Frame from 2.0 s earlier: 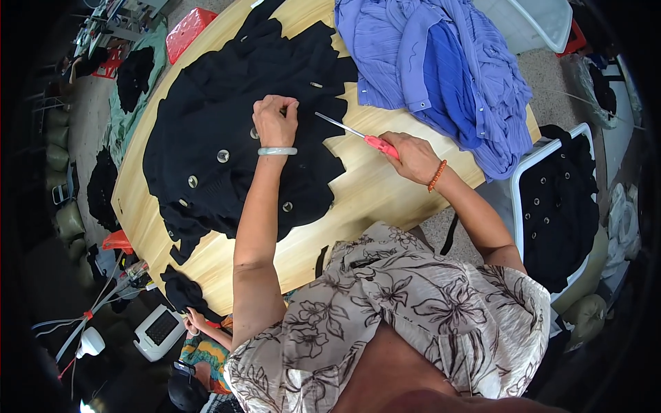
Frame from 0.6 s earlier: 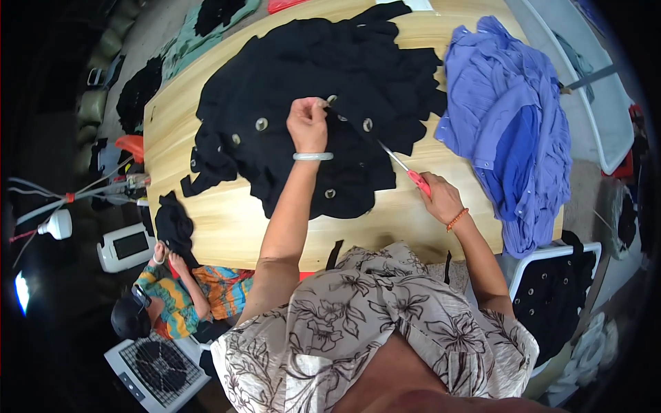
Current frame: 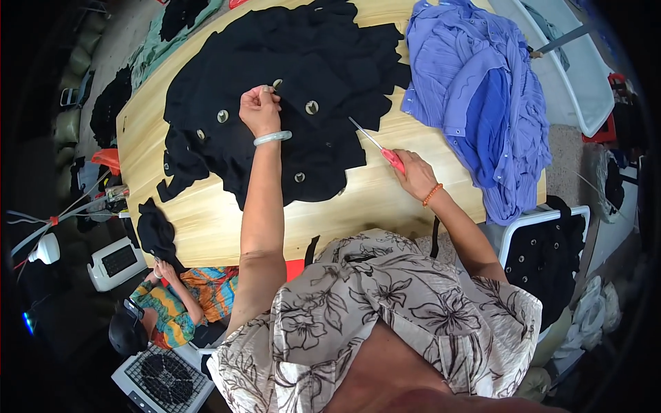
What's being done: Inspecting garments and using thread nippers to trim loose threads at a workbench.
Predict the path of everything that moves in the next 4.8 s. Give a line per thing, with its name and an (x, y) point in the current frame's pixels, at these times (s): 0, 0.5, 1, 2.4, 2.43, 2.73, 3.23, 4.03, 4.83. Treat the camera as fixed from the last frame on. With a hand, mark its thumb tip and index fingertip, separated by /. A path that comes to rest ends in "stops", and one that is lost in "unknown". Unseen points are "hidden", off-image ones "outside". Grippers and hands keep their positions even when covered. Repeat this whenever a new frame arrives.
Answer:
red air blow gun with metal nozzle: (389, 157) (368, 142) (366, 138) (385, 183) stops
black buttoned cardigan: (284, 93) (285, 96) (274, 99) (249, 127) (252, 125) (249, 133) (262, 120) (259, 129) (264, 133)
left hand: (265, 84)/(266, 88) (286, 97)/(286, 98) (283, 103)/(286, 105) (240, 152)/(242, 153) (245, 148)/(247, 149) (245, 152)/(245, 155) (265, 155)/(265, 157) (310, 228)/(282, 221) (315, 219)/(283, 215)
right hand: (394, 167)/(395, 153) (369, 158)/(376, 141) (370, 155)/(373, 135) (285, 150)/(262, 137) (279, 148)/(253, 137) (263, 148)/(254, 147) (261, 126)/(260, 128) (270, 131)/(258, 133) (295, 113)/(280, 115)

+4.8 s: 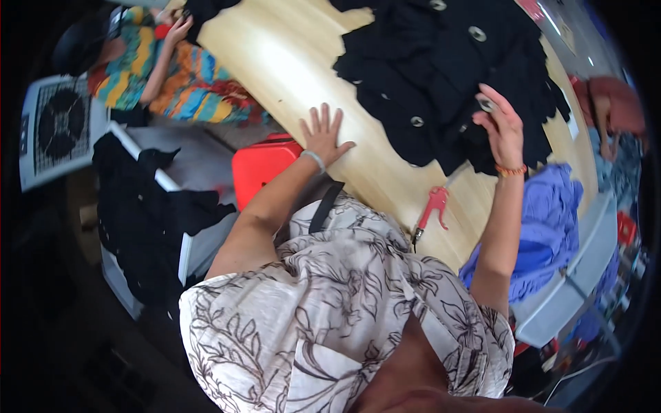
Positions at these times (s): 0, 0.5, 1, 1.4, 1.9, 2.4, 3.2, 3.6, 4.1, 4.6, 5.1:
red air blow gun with metal nozzle: (437, 199) (437, 199) (437, 199) (437, 199) (437, 199) (437, 199) (437, 199) (437, 199) (437, 199) (438, 196) (470, 235)
black buttoned cardigan: (454, 72) (438, 63) (453, 56) (456, 60) (458, 64) (476, 51) (459, 53) (478, 49) (469, 77) (477, 97) (460, 76)
left hand: (352, 144)/(337, 109) (355, 143)/(340, 109) (353, 148)/(337, 114) (345, 143)/(329, 109) (359, 56)/(349, 27) (452, 2)/outside (376, 53)/(378, 49) unknown
right hand: (491, 105)/(481, 87) (490, 97)/(480, 82) (497, 103)/(483, 99) (501, 108)/(491, 103) (513, 158)/(525, 153) unknown

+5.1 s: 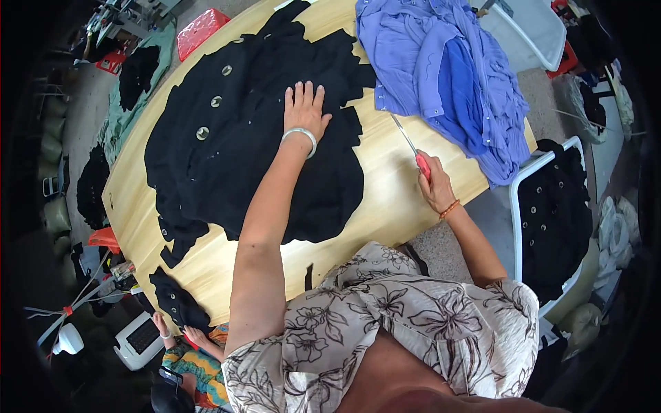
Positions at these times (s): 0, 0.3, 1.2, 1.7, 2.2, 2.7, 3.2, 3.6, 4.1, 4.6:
red air blow gun with metal nozzle: (421, 163) (368, 115) (271, 149) (212, 211) (223, 206) (294, 144) (240, 186) (273, 187) (337, 204) (401, 203)
black buttoned cardigan: (263, 145) (264, 143) (253, 157) (260, 148) (260, 150) (260, 153) (245, 156) (240, 156) (252, 148) (258, 149)
left hand: (327, 112)/(320, 85) (328, 116)/(320, 89) (282, 151)/(250, 128) (210, 192)/(199, 188) (206, 199)/(205, 194) (201, 203)/(199, 200) (203, 201)/(200, 197) (208, 161)/(203, 153) (207, 173)/(197, 161) (190, 182)/(188, 175)
right hand: (419, 173)/(420, 150) (375, 125)/(377, 114) (291, 151)/(297, 131) (236, 208)/(244, 192) (249, 204)/(255, 189) (311, 149)/(322, 132) (271, 187)/(276, 170) (301, 187)/(301, 161) (351, 202)/(348, 176) (402, 203)/(403, 182)

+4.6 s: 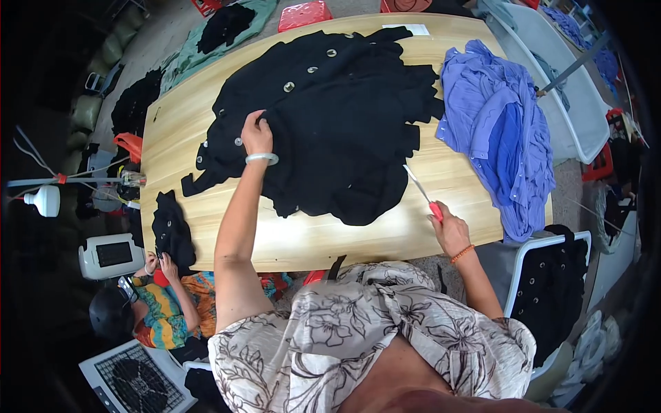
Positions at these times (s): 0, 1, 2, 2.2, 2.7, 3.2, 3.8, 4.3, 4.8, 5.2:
red air blow gun with metal nozzle: (435, 210) (348, 213) (465, 220) (461, 185) (367, 116) (378, 42) (389, 109) (377, 44) (407, 129) (343, 144)
black buttoned cardigan: (330, 124) (341, 124) (386, 219) (377, 223) stops
black buttoned cardigan: hidden hidden (334, 134) (334, 134) (315, 125) (311, 128) (304, 139) (316, 110) (306, 110) (307, 111)
left hand: (261, 120)/(262, 113) (305, 29)/(303, 24) (291, 232)/(288, 240) (290, 213)/(278, 200) (288, 176)/(289, 168) (260, 106)/(246, 94) (248, 160)/(253, 158) (255, 106)/(249, 108) (260, 133)/(254, 118) (261, 130)/(256, 124)
right hand: (430, 217)/(436, 202) (360, 221)/(355, 199) (462, 228)/(476, 224) (453, 197)/(461, 199) (376, 142)/(382, 135) (362, 51)/(377, 53) (381, 138)/(397, 138) (368, 58)/(383, 52) (416, 147)/(421, 137) (353, 158)/(359, 146)

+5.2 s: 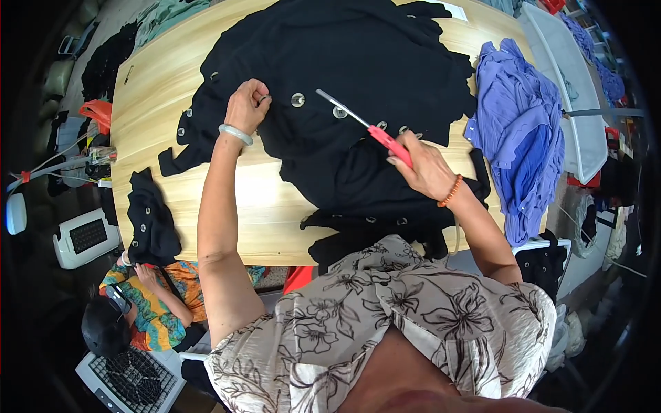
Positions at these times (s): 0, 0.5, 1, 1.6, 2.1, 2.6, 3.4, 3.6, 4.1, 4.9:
red air blow gun with metal nozzle: (383, 138) (372, 142) (404, 162) (423, 178) (438, 188) (447, 189) (378, 163) (354, 160) (351, 130) (506, 74)
black buttoned cardigan: (336, 85) (340, 87) (348, 93) (358, 92) (359, 88) (350, 82) (341, 97) (338, 100) (345, 101) (376, 95)
left hand: (268, 100)/(262, 93) (301, 108)/(298, 87) (342, 122)/(343, 101) (373, 126)/(378, 121) (392, 127)/(398, 120) (403, 131)/(407, 123) (288, 162)/(289, 141) (282, 155)/(287, 139) (289, 183)/(314, 156) (270, 66)/(276, 77)
right hand: (394, 159)/(402, 145) (383, 159)/(382, 137) (414, 179)/(413, 159) (434, 193)/(433, 177) (449, 202)/(449, 189) (457, 204)/(458, 195) (389, 179)/(394, 173) (362, 178)/(366, 167) (356, 158)/(369, 136) (506, 101)/(508, 93)

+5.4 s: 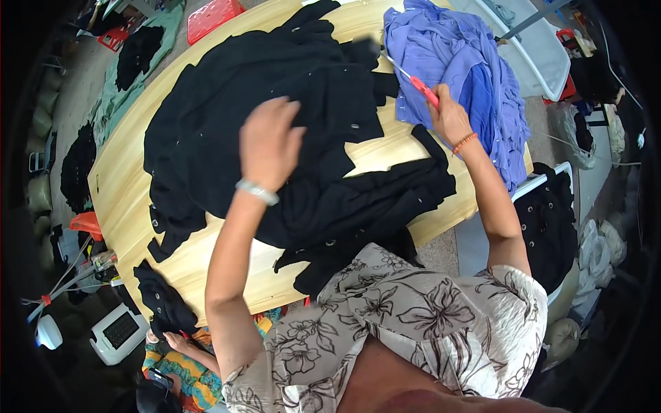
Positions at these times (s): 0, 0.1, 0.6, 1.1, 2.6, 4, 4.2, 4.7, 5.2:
red air blow gun with metal nozzle: (421, 88) (415, 97) (385, 106) (301, 121) (356, 118) (308, 136) (328, 134) (302, 149) (255, 161)
black buttoned cardigan: (274, 124) (272, 122) (276, 122) (253, 129) (262, 126) (273, 121) (265, 126) (256, 133) (261, 128)
left hand: (294, 129)/(292, 103) (342, 115)/(342, 85) (351, 110)/(345, 80) (326, 128)/(312, 95) (211, 152)/(204, 141) (252, 110)/(249, 99) (269, 134)/(261, 113) (238, 133)/(227, 120) (198, 155)/(188, 148)
right hand: (429, 103)/(433, 92) (425, 111)/(427, 95) (398, 121)/(402, 108) (325, 132)/(324, 107) (363, 136)/(371, 122) (327, 151)/(332, 137) (342, 149)/(342, 134) (316, 162)/(316, 145) (271, 175)/(274, 160)

